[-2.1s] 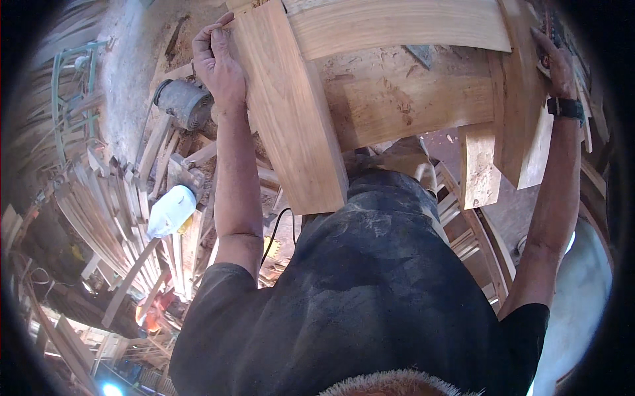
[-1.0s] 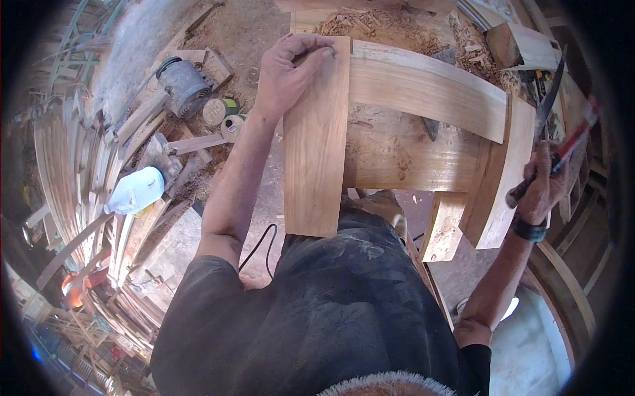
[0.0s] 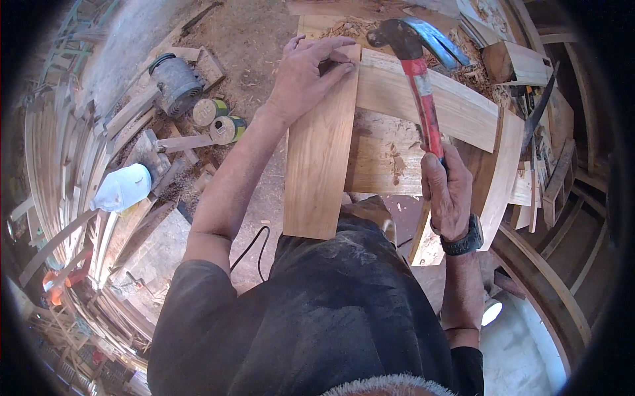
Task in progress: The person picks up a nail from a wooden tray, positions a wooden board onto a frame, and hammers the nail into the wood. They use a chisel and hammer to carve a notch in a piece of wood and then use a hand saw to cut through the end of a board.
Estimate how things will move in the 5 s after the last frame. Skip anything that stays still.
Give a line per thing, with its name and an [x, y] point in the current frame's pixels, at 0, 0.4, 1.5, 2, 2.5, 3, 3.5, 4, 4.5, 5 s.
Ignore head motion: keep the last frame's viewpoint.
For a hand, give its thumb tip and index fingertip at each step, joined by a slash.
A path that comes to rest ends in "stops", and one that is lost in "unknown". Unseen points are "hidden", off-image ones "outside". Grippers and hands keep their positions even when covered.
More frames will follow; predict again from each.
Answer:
red-handled claw hammer: [423, 97] [400, 92] [407, 95] [411, 96] [404, 98] [513, 114] [531, 119] [529, 122] stops
left hand: [347, 65]/[350, 43] [345, 68]/[344, 57] [347, 68]/[345, 59] [348, 69]/[343, 62] [347, 69]/[345, 61] [324, 64]/[308, 32] [316, 88]/[304, 73] [329, 94]/[314, 74] [327, 88]/[315, 72] [332, 87]/[318, 71]
right hand: [430, 152]/[424, 144] [416, 152]/[419, 141] [420, 157]/[418, 150] [422, 157]/[424, 143] [418, 157]/[421, 148] [500, 146]/[504, 144] [522, 141]/[522, 140] [523, 140]/[524, 142] [523, 134]/[526, 136] [521, 131]/[522, 136]

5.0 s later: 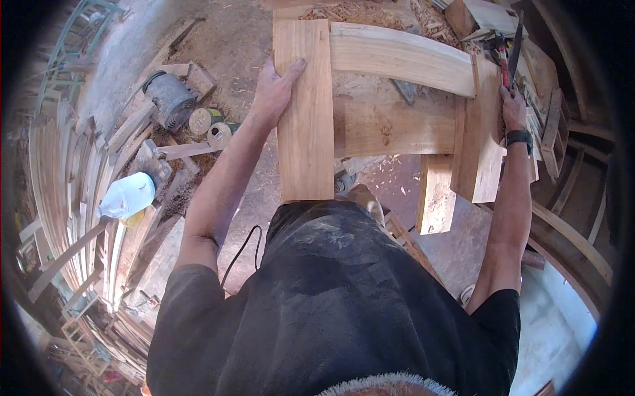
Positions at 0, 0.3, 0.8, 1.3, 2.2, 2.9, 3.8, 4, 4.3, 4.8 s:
red-handled claw hammer: [504, 69] [504, 67] [504, 67] [502, 63] [499, 62] [487, 56] stops
thick wooden side block: [306, 109] [306, 108] [303, 109] [303, 108] [300, 108] [297, 109] [289, 112] [289, 114] [273, 110] [256, 120]
thick wooden side block: [480, 129] [480, 129] [480, 129] [480, 129] [480, 129] [480, 129] [480, 131] [485, 132] [489, 130] [496, 123]
left hand: [306, 60]/[293, 52] [302, 59]/[290, 52] [297, 60]/[290, 55] [300, 58]/[290, 53] [300, 56]/[291, 50] [298, 38]/[287, 32] [296, 28]/[281, 25] [294, 27]/[280, 25] [280, 31]/[269, 35] [253, 44]/[262, 50]
right hand: [501, 81]/[505, 88] [498, 78]/[502, 84] [497, 78]/[502, 86] [495, 80]/[501, 84] [495, 80]/[499, 84] [498, 87]/[502, 85] [470, 98]/[494, 80] [496, 96]/[500, 80] [498, 89]/[500, 70] [502, 71]/[499, 53]

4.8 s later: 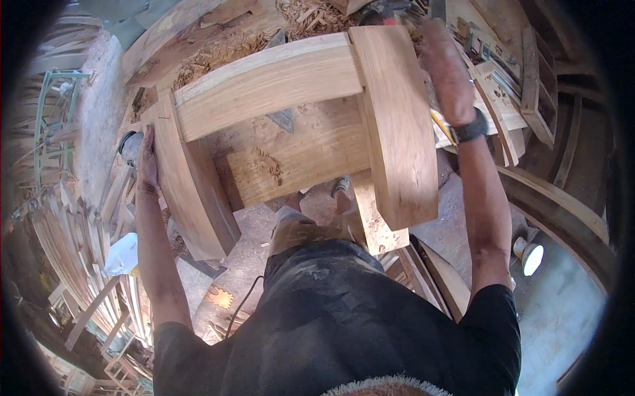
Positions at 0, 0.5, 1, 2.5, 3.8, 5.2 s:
thick wooden side block: [399, 124] [397, 125] [399, 125] [405, 131] [405, 134] [409, 137]
left hand: [151, 124]/[168, 119] [155, 118]/[136, 104] [270, 108]/[272, 44] [272, 114]/[281, 51] [272, 111]/[273, 46] [138, 106]/[150, 100]
right hand: [409, 32]/[410, 6] [369, 89]/[401, 34] [384, 103]/[413, 57] [406, 81]/[401, 66] [403, 85]/[397, 70] [406, 83]/[398, 78]

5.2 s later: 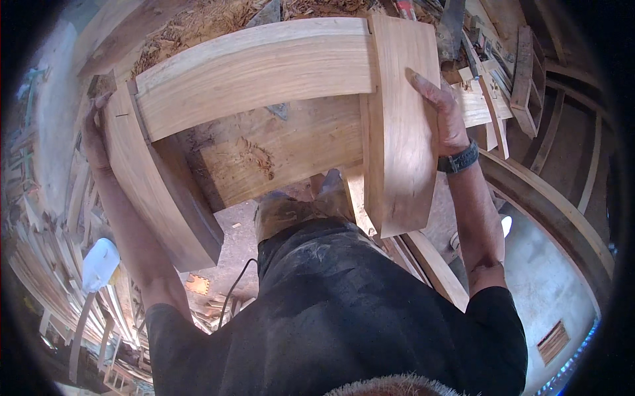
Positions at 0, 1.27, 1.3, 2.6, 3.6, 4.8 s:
left hand: [91, 103]/[104, 92] [286, 49]/[241, 36] [288, 46]/[241, 35] [288, 41]/[242, 21] [292, 33]/[244, 31] [326, 84]/[354, 13]
right hand: [417, 74]/[400, 63] [417, 69]/[402, 59] [417, 68]/[402, 59] [417, 67]/[404, 57] [420, 51]/[427, 8] [389, 154]/[438, 113]

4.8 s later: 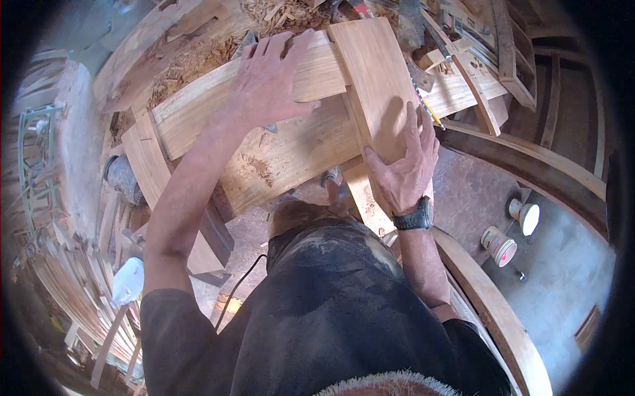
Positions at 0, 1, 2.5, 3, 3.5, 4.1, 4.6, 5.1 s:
curved wooden rail with tenons: [248, 93] [250, 88] [262, 79] [251, 82] [250, 80] [256, 77] [259, 79] [265, 75]
thick wooden side block: [385, 111] [385, 108] [401, 88] stops
left hand: [307, 96]/[311, 29] [307, 91]/[308, 22] [238, 86]/[186, 37] [165, 123]/[126, 114] [160, 123]/[127, 116] [163, 121]/[130, 111] [167, 122]/[131, 114] [169, 121]/[136, 111]
right hand: [374, 149]/[411, 100] [376, 141]/[407, 100] [330, 66]/[328, 59] [326, 63]/[336, 51] [330, 56]/[333, 49] [338, 48]/[340, 42] [343, 57]/[345, 50] [350, 49]/[351, 44]

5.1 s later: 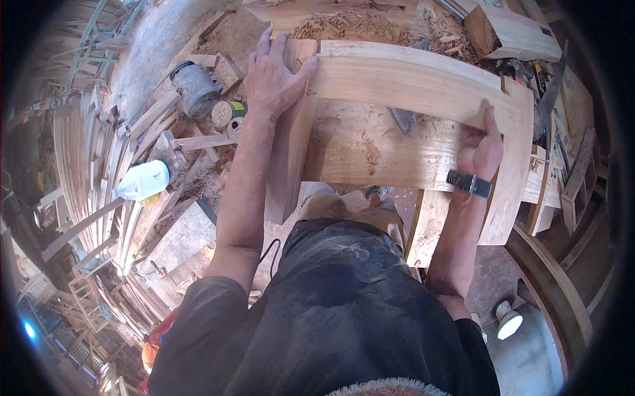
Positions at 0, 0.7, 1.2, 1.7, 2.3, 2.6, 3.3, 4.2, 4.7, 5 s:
thick wooden side block: [292, 131] [291, 132] [295, 132] [300, 133] [305, 130] [308, 126] [313, 134] [302, 130] stops
curved wooden rail with tenons: [413, 81] [413, 105] [418, 82] [420, 129] [476, 85] [483, 99] [461, 98] [473, 140] [460, 136] [375, 116]
left hand: [314, 60]/[283, 29] [317, 63]/[287, 31] [318, 57]/[287, 29] [322, 58]/[291, 30] [326, 53]/[288, 27] [336, 48]/[300, 23] [301, 32]/[285, 15] [284, 84]/[288, 60] [257, 94]/[261, 69] [288, 119]/[282, 76]
right hand: [490, 110]/[487, 105] [484, 150]/[480, 141] [499, 120]/[494, 112] [462, 167]/[457, 154] [530, 112]/[524, 105] [537, 138]/[530, 128] [516, 136]/[506, 117] [481, 171]/[501, 131] [465, 165]/[487, 121] [392, 129]/[399, 90]

